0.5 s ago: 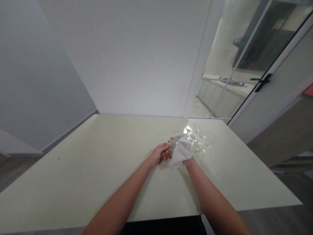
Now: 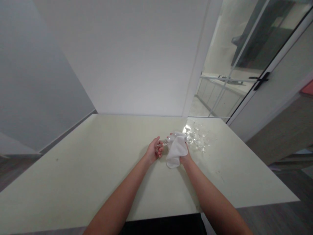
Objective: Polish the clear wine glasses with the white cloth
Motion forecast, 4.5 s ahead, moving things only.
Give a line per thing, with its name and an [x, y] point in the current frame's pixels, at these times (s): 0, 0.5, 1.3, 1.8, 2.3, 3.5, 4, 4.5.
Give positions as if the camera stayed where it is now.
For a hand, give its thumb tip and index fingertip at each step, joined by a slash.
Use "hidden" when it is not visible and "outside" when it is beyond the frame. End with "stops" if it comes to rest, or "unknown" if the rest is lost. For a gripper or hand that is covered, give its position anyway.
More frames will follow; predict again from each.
left hand: [161, 137]/[163, 145] [172, 148]/[168, 147] [171, 150]/[170, 148] [171, 145]/[169, 146] [170, 144]/[168, 145] [171, 146]/[169, 147] [170, 144]/[168, 147] [172, 149]/[170, 148]
right hand: [177, 139]/[173, 135] [176, 142]/[175, 141] [179, 140]/[179, 143] [181, 138]/[177, 137] [182, 138]/[179, 135] [182, 138]/[177, 138] [181, 140]/[179, 139] unknown

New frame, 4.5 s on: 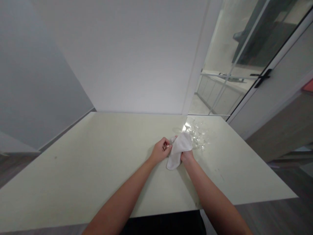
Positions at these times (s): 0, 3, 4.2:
clear wine glass: [173, 142] [167, 143] [166, 145]
left hand: [171, 147]/[169, 146] [167, 144]/[168, 140] [173, 157]/[169, 142]

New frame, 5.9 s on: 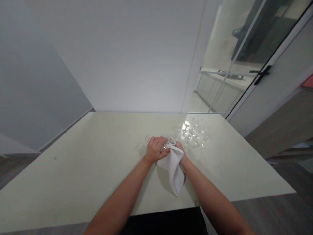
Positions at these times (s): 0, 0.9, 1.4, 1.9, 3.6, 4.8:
white cloth: [175, 166] [174, 166] [173, 169] [172, 170] [169, 162] [170, 166]
clear wine glass: [165, 144] [164, 144] [164, 146] [164, 146] [162, 137] [159, 138]
left hand: [169, 149]/[168, 142] [168, 147]/[167, 141] [166, 143]/[167, 145] [166, 144]/[168, 145] [160, 135]/[162, 133] [163, 135]/[163, 133]

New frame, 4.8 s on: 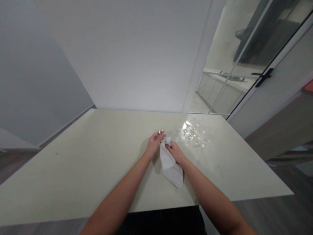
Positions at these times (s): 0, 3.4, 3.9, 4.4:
white cloth: [170, 164] [170, 180] stops
clear wine glass: [160, 137] [193, 149] [195, 146] [196, 143]
left hand: [164, 134]/[164, 132] [202, 157]/[194, 148] unknown

